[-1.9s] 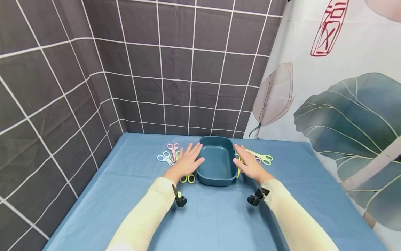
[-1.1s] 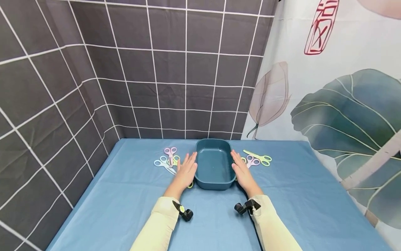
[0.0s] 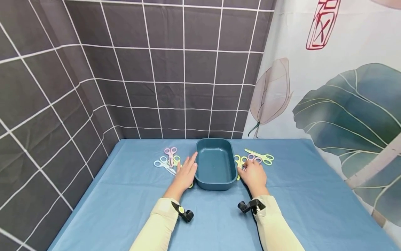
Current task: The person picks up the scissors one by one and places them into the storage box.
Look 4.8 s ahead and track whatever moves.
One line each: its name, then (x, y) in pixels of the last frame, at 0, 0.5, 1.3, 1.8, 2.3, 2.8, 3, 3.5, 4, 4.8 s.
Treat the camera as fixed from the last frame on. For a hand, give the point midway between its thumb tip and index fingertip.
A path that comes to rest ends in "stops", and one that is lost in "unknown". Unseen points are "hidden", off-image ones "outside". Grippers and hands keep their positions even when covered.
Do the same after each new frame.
yellow scissors: (240, 165) (242, 167) (243, 165) (238, 147) (217, 150) (212, 160) (211, 162) (207, 162) stops
right hand: (245, 168) (247, 174) (249, 173) (240, 155) (219, 157) (214, 166) (214, 168) (212, 166) stops

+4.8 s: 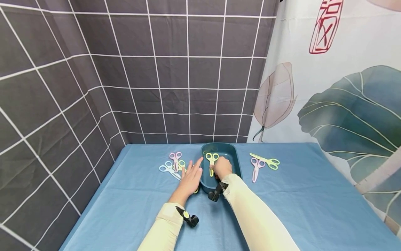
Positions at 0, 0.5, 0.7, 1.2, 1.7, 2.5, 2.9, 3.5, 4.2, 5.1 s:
right hand: (214, 168) (214, 168) (214, 168) (219, 159) (221, 149) (245, 153) (254, 158) (265, 167) (261, 176) (259, 177)

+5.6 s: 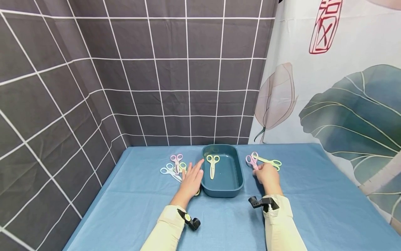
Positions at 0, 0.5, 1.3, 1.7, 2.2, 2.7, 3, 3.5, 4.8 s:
pink scissors: (254, 165) (252, 157) (241, 155) (239, 154) (236, 154) (230, 155) (228, 154) (226, 158) (226, 162)
right hand: (259, 174) (257, 167) (245, 163) (244, 161) (241, 162) (235, 163) (232, 162) (231, 164) (230, 165)

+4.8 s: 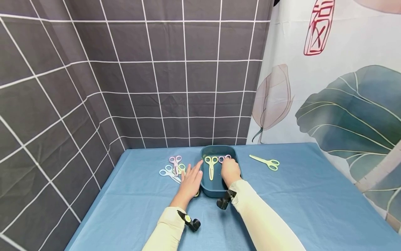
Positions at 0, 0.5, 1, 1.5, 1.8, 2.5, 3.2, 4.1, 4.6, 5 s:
light green scissors: (266, 162) (266, 162) (266, 162) (266, 162) (266, 162) (265, 161) (262, 167) (259, 165) stops
right hand: (229, 165) (227, 167) (225, 163) (254, 162) (258, 164) (262, 161) (261, 166) (259, 163) stops

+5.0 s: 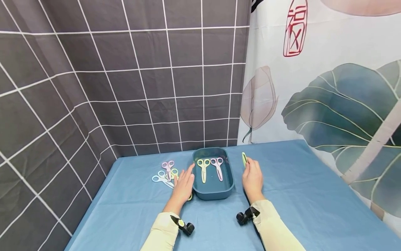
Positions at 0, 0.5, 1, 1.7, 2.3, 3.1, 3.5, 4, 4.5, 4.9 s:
light green scissors: (246, 165) (244, 165) (238, 162) (218, 170) (213, 178) stops
right hand: (250, 161) (250, 160) (244, 155) (223, 162) (216, 171) (216, 174) (217, 173) (218, 174) (218, 176) (219, 177)

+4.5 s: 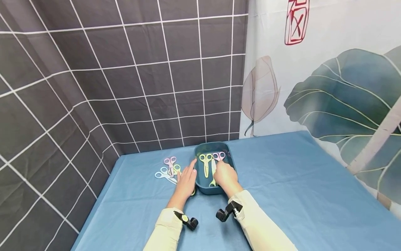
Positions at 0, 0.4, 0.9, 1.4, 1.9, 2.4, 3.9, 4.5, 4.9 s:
right hand: (220, 171) (221, 172) (220, 174) (219, 174) (219, 175) (223, 155) (233, 163) stops

